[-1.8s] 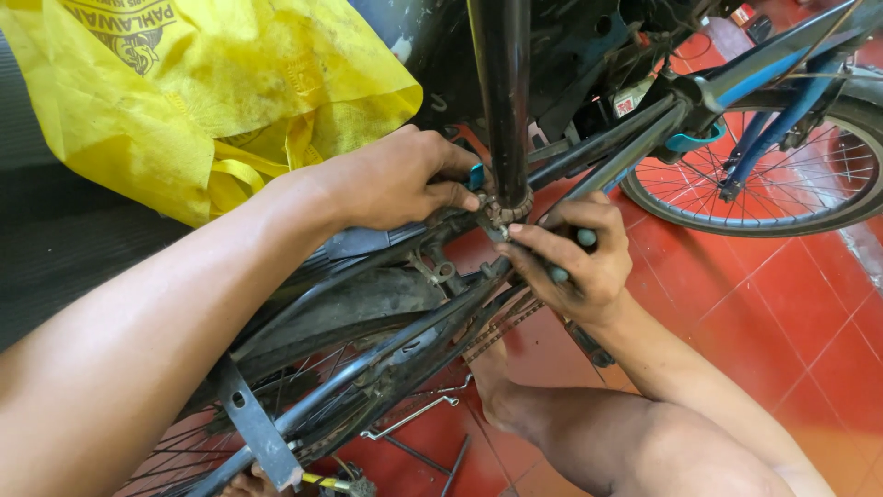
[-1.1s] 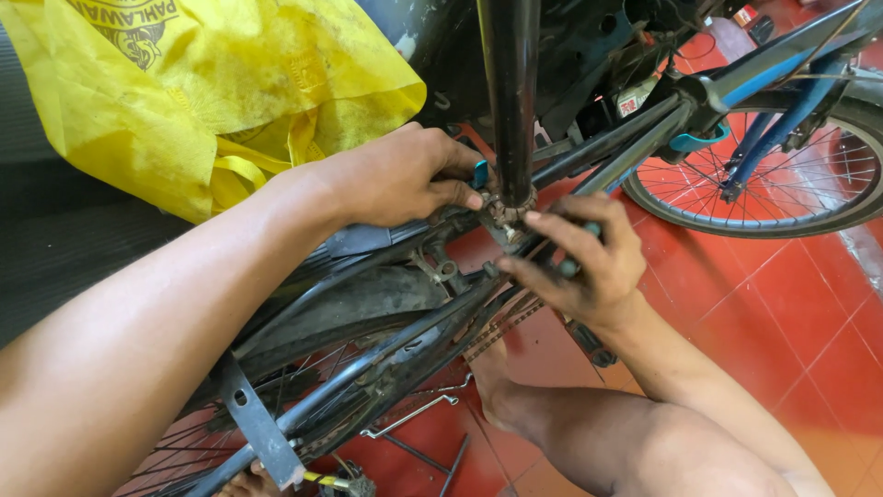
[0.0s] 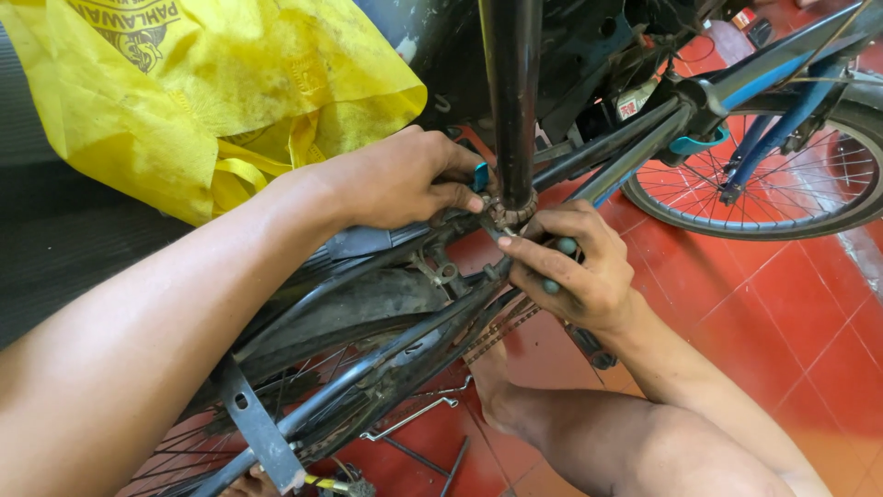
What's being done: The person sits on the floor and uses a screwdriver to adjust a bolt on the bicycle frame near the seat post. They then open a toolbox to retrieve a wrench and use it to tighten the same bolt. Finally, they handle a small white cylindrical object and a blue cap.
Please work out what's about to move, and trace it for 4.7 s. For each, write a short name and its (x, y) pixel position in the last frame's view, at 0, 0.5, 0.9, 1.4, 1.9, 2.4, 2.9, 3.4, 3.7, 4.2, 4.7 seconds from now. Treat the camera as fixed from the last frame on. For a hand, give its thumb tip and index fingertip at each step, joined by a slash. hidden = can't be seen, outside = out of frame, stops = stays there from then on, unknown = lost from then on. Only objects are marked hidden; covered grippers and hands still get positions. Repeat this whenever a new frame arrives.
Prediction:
teal-handled pliers: (560, 262) (571, 266) (577, 251) (575, 247) (576, 247) (577, 247) (586, 241) (711, 295) outside outside outside
quick-release bolt with teal lever: (486, 199) (484, 198) (486, 199) (481, 199) (475, 197) (475, 192) (448, 168) (403, 193) outside outside outside
small whitish cylindrical washer: (508, 233) (509, 234) (511, 238) (507, 236) (509, 238) (512, 242) (519, 243) (624, 309) outside outside outside
left hand: (478, 198)/(478, 190) (473, 197)/(477, 183) (475, 196)/(478, 186) (484, 176)/(474, 171) (477, 166)/(479, 173) (467, 212)/(498, 159) (441, 154)/(454, 162) (377, 181)/(382, 173) outside outside outside
right hand: (514, 247)/(502, 238) (523, 246)/(511, 235) (520, 240)/(514, 226) (524, 238)/(510, 230) (524, 240)/(511, 233) (522, 240)/(511, 234) (528, 239)/(518, 231) (638, 323)/(634, 301) outside outside outside

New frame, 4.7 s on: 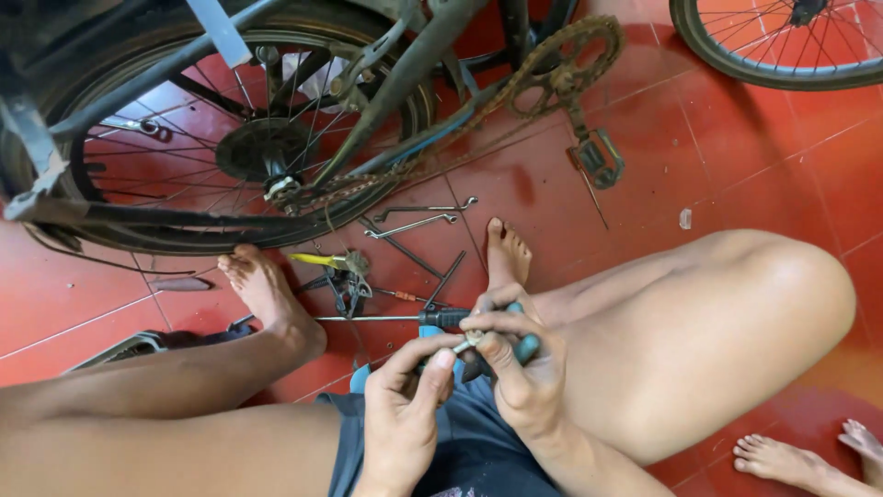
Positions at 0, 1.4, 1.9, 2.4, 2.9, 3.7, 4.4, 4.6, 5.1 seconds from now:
teal-handled pliers: (508, 345) (527, 320) (531, 359) (439, 235) (425, 237) hidden hidden hidden (460, 301)
quick-release bolt with teal lever: (455, 349) (466, 325) (461, 373) (348, 357) (332, 353) (386, 354) (777, 223) (718, 157) (553, 177)
small whitish cylindrical washer: (473, 337) (477, 312) (473, 373) hidden hidden (404, 351) (773, 219) (718, 161) (567, 183)
left hand: (447, 358)/(461, 343) (458, 334)/(469, 330) (484, 383)/(469, 387) (363, 361)/(367, 368) (343, 351)/(356, 360) (407, 360)/(408, 338) (695, 262)/(794, 200) (643, 195)/(731, 140) (523, 207)/(551, 167)
right hand: (475, 341)/(464, 325) (481, 323)/(472, 307) (485, 389)/(474, 370) (410, 244)/(403, 225) (430, 262)/(440, 252) (396, 263)/(382, 245) (726, 220)/(798, 172) (695, 167)/(734, 124) (583, 165)/(568, 223)

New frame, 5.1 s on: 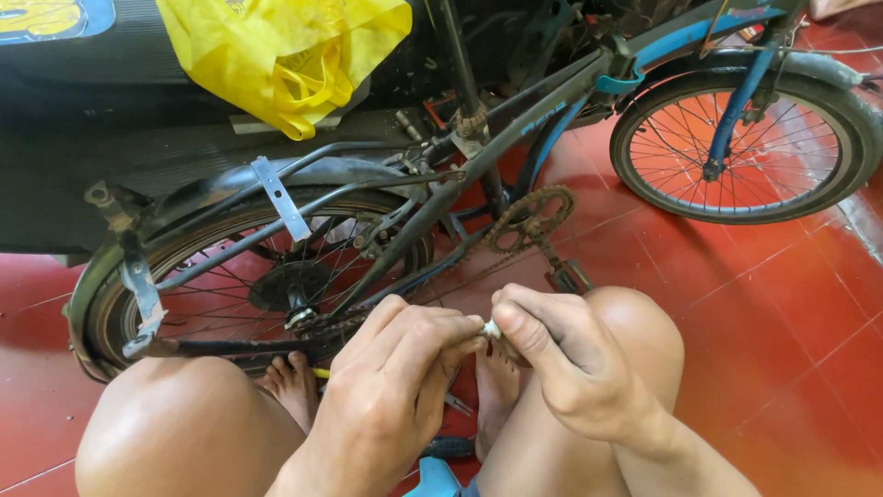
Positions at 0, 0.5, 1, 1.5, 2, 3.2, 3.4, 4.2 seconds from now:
quick-release bolt with teal lever: (479, 330) (460, 329) (464, 334) (447, 331) (483, 362) (492, 378) stops
small whitish cylindrical washer: (493, 329) (482, 327) (488, 332) (465, 326) (504, 359) (512, 383) (508, 379) (519, 375)
blue cap nut: hidden hidden (533, 345) hidden hidden (580, 422) (585, 412) (602, 372)
left hand: (467, 348)/(474, 327) (452, 344)/(460, 332) (456, 348)/(462, 336) (454, 344)/(457, 338) (484, 369)/(487, 368) (490, 385)/(489, 378) (487, 383)/(487, 375) (493, 386)/(499, 369)
right hand: (502, 315)/(505, 350) (484, 343)/(491, 313) (487, 357)/(499, 311) (500, 406)/(491, 321) (502, 390)/(534, 357) (521, 421)/(544, 392) (531, 416)/(542, 381) (534, 386)/(533, 359)

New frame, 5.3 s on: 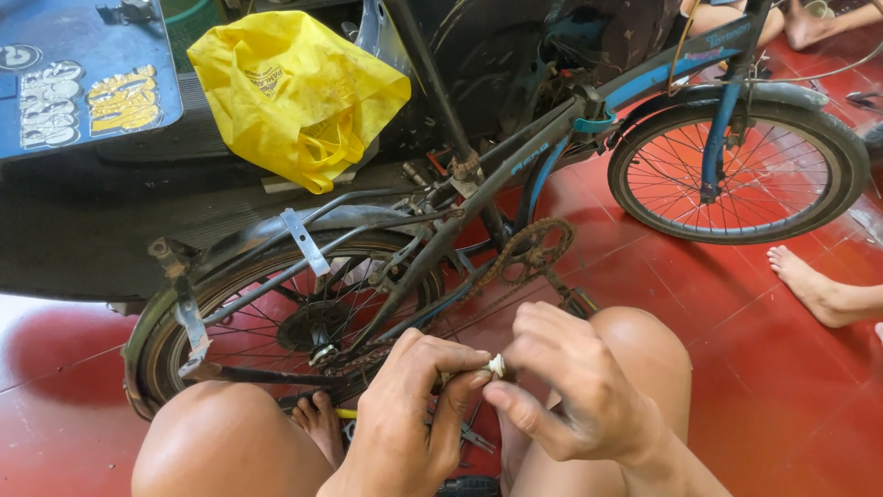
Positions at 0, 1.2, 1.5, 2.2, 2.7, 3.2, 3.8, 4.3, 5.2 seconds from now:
quick-release bolt with teal lever: (481, 369) (467, 356) (466, 355) (468, 354) (468, 354) (468, 354) (467, 354) (468, 358) (477, 362)
small whitish cylindrical washer: (497, 366) (482, 350) (478, 351) (477, 350) (478, 351) (475, 351) (475, 353) (476, 355) (484, 360)
blue cap nut: hidden hidden (546, 329) (509, 337) (506, 335) (502, 345) (501, 345) (501, 349) (507, 355)
left hand: (475, 378)/(480, 360) (458, 372)/(454, 342) (456, 370)/(450, 339) (461, 375)/(465, 346) (464, 374)/(466, 348) (462, 373)/(464, 350) (460, 378)/(465, 355) (461, 379)/(464, 359) (474, 383)/(476, 364)
right hand: (493, 391)/(506, 371) (549, 357)/(518, 356) (534, 345)/(499, 335) (507, 367)/(507, 334) (518, 351)/(510, 327) (511, 364)/(508, 341) (509, 368)/(508, 343) (512, 373)/(508, 346) (524, 342)/(501, 357)

